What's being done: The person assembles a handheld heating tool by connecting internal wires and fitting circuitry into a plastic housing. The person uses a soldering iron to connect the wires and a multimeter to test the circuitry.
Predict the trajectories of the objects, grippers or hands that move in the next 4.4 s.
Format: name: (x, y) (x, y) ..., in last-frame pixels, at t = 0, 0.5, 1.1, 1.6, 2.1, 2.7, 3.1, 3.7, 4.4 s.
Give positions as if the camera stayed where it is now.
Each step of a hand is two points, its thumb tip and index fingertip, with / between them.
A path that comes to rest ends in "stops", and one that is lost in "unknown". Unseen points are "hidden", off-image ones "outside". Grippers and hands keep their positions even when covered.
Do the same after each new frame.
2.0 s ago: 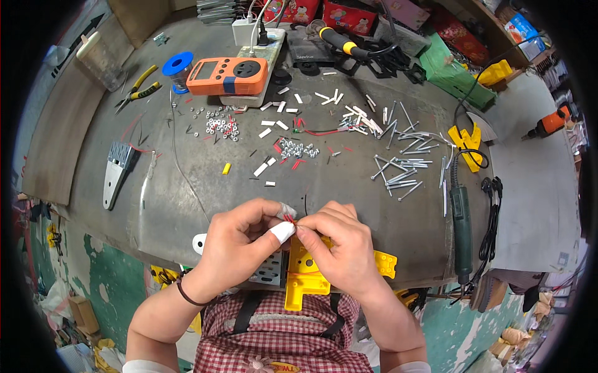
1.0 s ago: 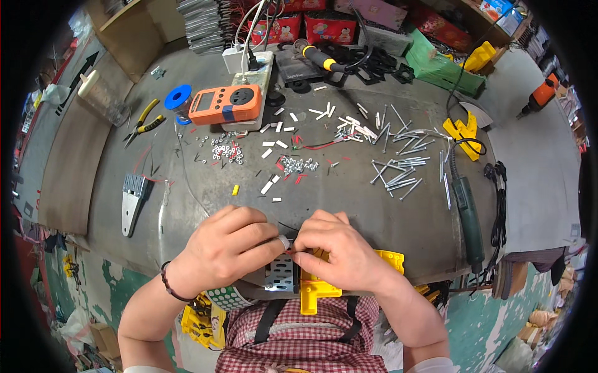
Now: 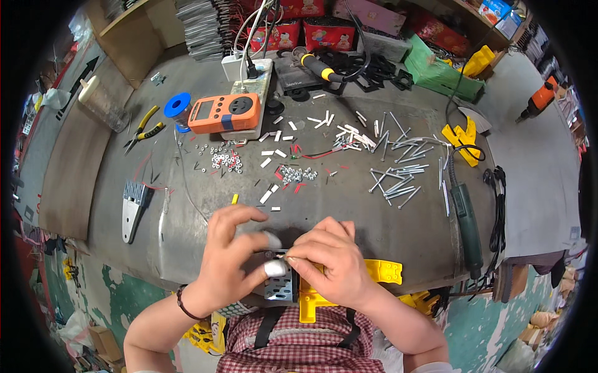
white insulating sleeve: (265, 197) (265, 197) (265, 197) (266, 220) (267, 247) (263, 251) (272, 254) (286, 260) hidden
left hand: (273, 261)/(265, 246) (274, 262)/(268, 254) (268, 255)/(263, 243) (264, 200)/(264, 180) (257, 251)/(258, 241) (262, 258)/(259, 241) (274, 268)/(272, 254) (258, 264)/(268, 253) (258, 262)/(258, 254)

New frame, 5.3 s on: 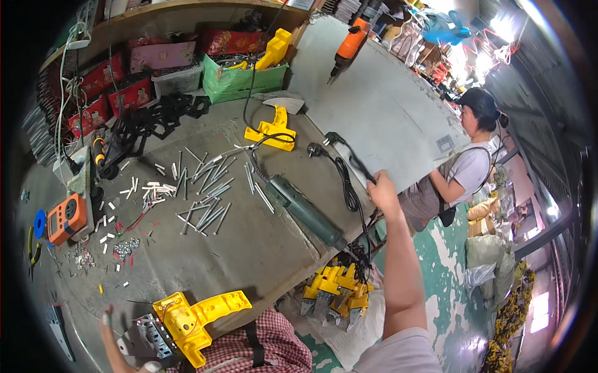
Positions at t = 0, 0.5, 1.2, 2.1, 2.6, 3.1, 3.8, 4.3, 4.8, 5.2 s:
bundled black power cord: (366, 175) (381, 158) (229, 172) (245, 177) (195, 185) (178, 196) (184, 196) (183, 197) (178, 199) (172, 203)
white insulating sleeve: hidden hidden hidden (125, 199) (134, 280) (140, 291) hidden hidden hidden hidden
left hand: (156, 359)/(113, 318) (311, 351)/(304, 300) (137, 239)/(126, 220) (115, 207)/(121, 188) (140, 285)/(120, 247) (144, 296)/(122, 256) (153, 303)/(124, 264) (157, 306)/(129, 270) (157, 305)/(132, 269) (164, 307)/(142, 272)
right hand: (371, 179)/(378, 177) (402, 208)/(393, 151) (174, 264)/(170, 263) (184, 256)/(181, 251) (171, 288)/(171, 278) (169, 295)/(161, 281) (173, 294)/(169, 288) (174, 299)/(165, 287) (171, 303)/(169, 294) (179, 305)/(159, 279)

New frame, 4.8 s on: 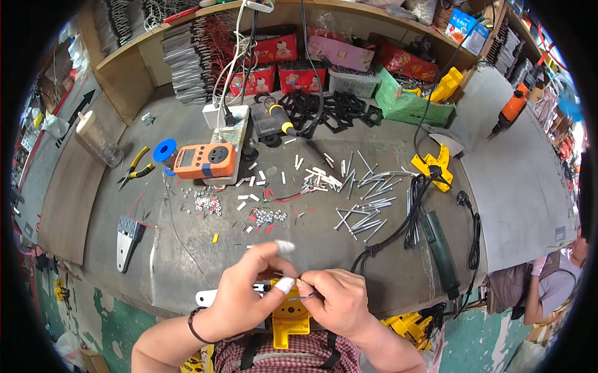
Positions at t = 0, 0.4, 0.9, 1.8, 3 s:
bundled black power cord: (415, 211) (412, 211) (413, 211) (404, 217) (381, 214)
left hand: (286, 282)/(280, 241) (291, 286)/(295, 249) (300, 282)/(308, 250) (274, 349)/(275, 341) (265, 289)/(269, 279)
right hand: (300, 285)/(307, 278) (307, 291)/(307, 262) (318, 279)/(317, 258) (328, 329)/(319, 320) (276, 294)/(282, 290)

